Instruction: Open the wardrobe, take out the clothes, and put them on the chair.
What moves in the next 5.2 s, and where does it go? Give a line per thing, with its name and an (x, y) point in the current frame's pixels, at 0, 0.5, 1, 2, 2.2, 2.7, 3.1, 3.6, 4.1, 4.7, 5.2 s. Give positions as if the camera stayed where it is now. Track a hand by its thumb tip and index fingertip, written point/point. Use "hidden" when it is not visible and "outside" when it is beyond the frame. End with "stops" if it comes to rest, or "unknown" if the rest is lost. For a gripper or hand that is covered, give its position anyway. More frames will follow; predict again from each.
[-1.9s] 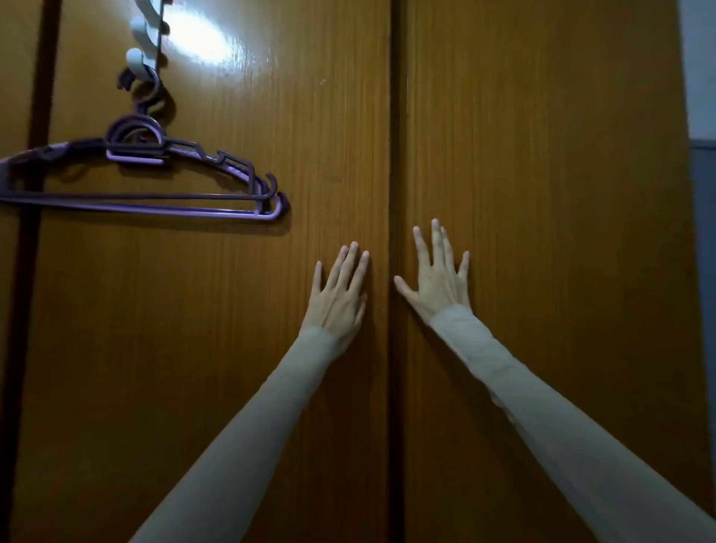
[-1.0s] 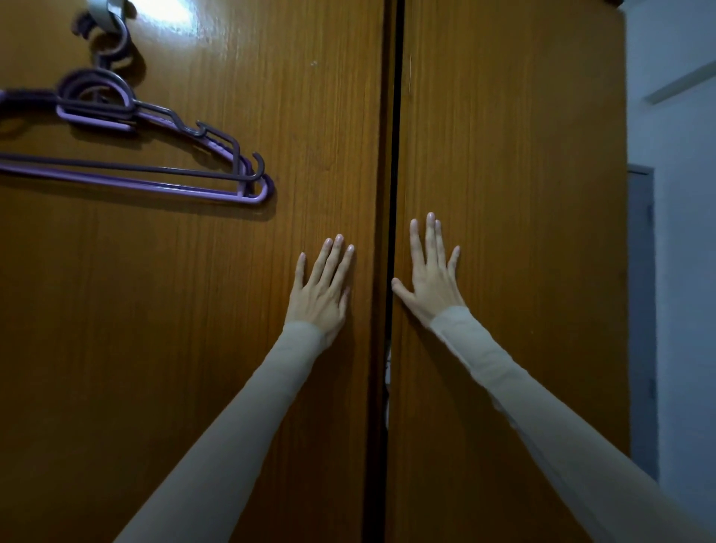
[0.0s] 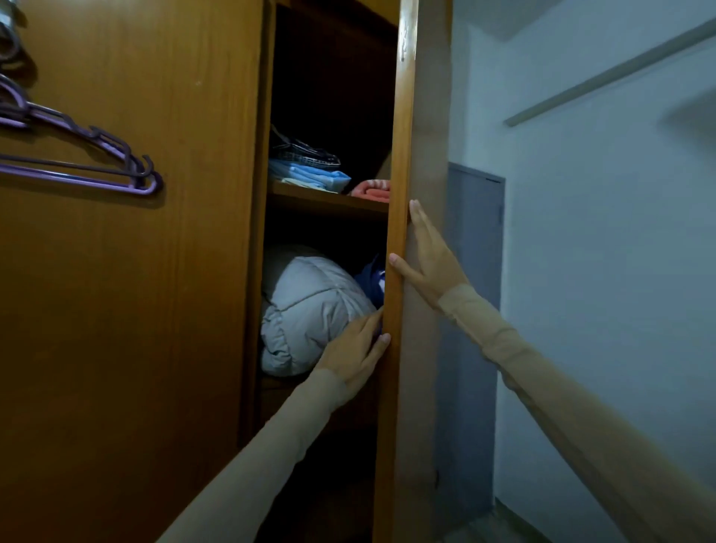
wooden wardrobe door: (423, 286) (483, 287) (519, 290) (430, 268) stops
grey puffer jacket: (313, 310) (313, 310) (313, 310) (313, 310) (313, 310) (312, 310) (318, 310) (319, 310) (322, 309) (328, 283) (332, 277)
left hand: (393, 330)/(385, 307) (513, 344)/(499, 301) (512, 357)/(526, 321) (345, 311)/(354, 291) (335, 290)/(334, 275) (324, 280)/(303, 265) (331, 283)/(307, 283) (313, 283)/(296, 281) (327, 290)/(281, 280) (314, 259)/(301, 245) (313, 255)/(304, 242)
right hand: (388, 251)/(414, 200) (526, 253)/(543, 207) (584, 267)/(572, 225) (393, 310)/(390, 287) (367, 305)/(368, 286) (324, 273)/(336, 261) (329, 278)/(338, 276) (328, 273)/(344, 263) (331, 287)/(344, 286) (343, 246)/(354, 230) (340, 238)/(352, 221)

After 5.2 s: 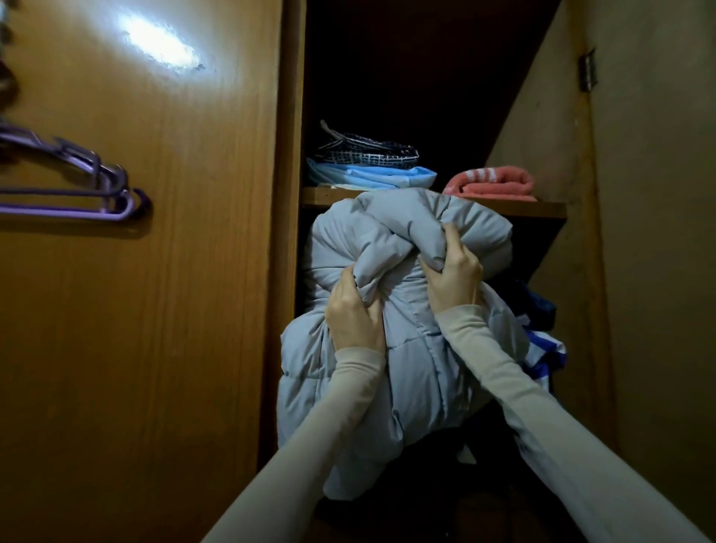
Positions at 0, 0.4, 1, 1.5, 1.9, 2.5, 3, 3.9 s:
grey puffer jacket: (401, 330) (397, 312) hidden hidden hidden hidden hidden hidden
left hand: (370, 292)/(355, 272) (361, 259)/(352, 247) (498, 331)/(421, 320) unknown
right hand: (415, 260)/(435, 230) (428, 216)/(459, 181) outside unknown

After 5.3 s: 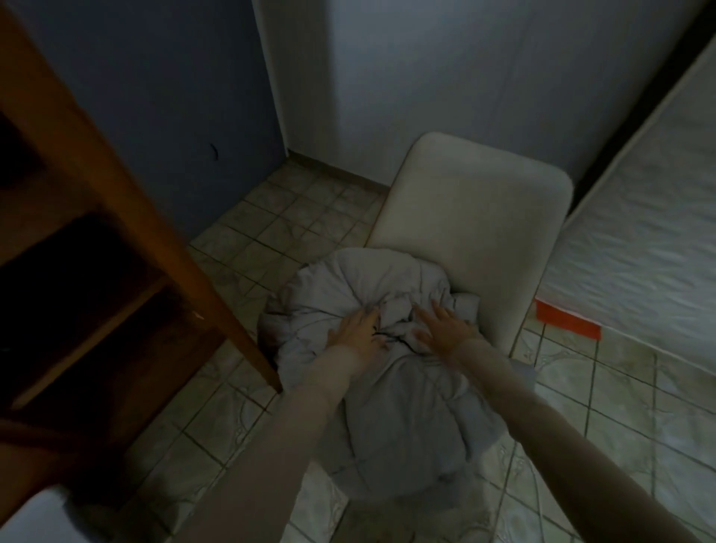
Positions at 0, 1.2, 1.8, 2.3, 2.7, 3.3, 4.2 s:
right hand: (411, 327)/(413, 301) outside outside outside outside outside unknown

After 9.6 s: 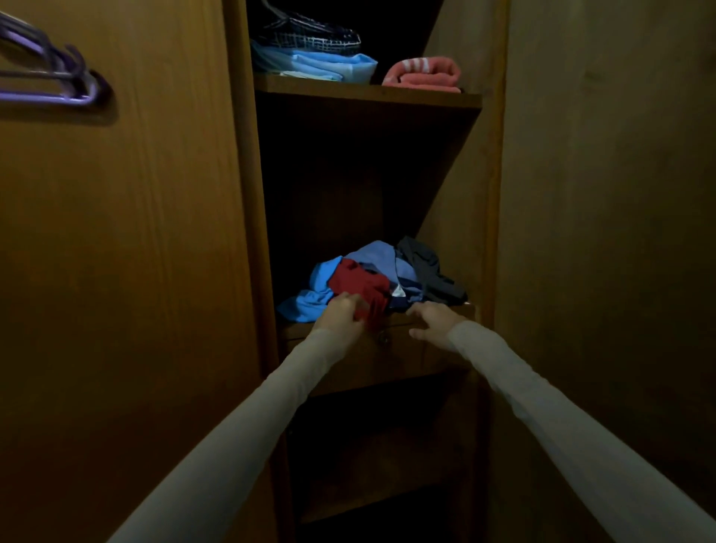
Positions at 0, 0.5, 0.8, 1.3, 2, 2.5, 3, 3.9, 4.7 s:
pile of blue, red and dark clothes: (375, 282) (373, 278) (369, 280) (373, 285) (379, 288) (379, 285) (381, 285) (385, 287) (388, 293)
left hand: (357, 320)/(365, 309) (372, 269)/(350, 256) (376, 269)/(350, 253) (371, 273)/(352, 260) (382, 268)/(331, 250) (373, 275)/(345, 263) (378, 270)/(343, 262) (382, 273)/(349, 257) (376, 290)/(350, 256)
right hand: (407, 328)/(405, 311) (396, 268)/(405, 251) (379, 258)/(398, 240) (386, 261)/(397, 251) (386, 255)/(431, 242) (389, 259)/(408, 246) (385, 255)/(419, 252) (393, 260)/(418, 236) (411, 290)/(406, 264)

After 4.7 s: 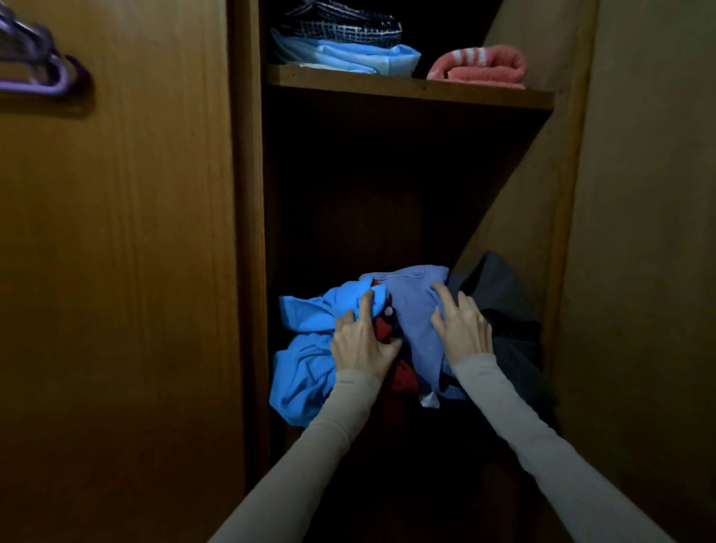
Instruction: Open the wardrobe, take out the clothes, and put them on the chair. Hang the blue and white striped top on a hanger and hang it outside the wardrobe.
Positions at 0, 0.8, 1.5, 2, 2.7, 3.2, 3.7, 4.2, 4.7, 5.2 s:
pile of blue, red and dark clothes: (408, 341) outside hidden outside outside outside outside outside hidden hidden
left hand: (395, 334)/(366, 287) (310, 454)/(273, 369) outside outside outside outside outside outside outside/(373, 542) unknown
right hand: (441, 336)/(438, 302) (400, 425)/(397, 387) outside outside outside outside outside outside/(150, 517) outside/(492, 420) unknown

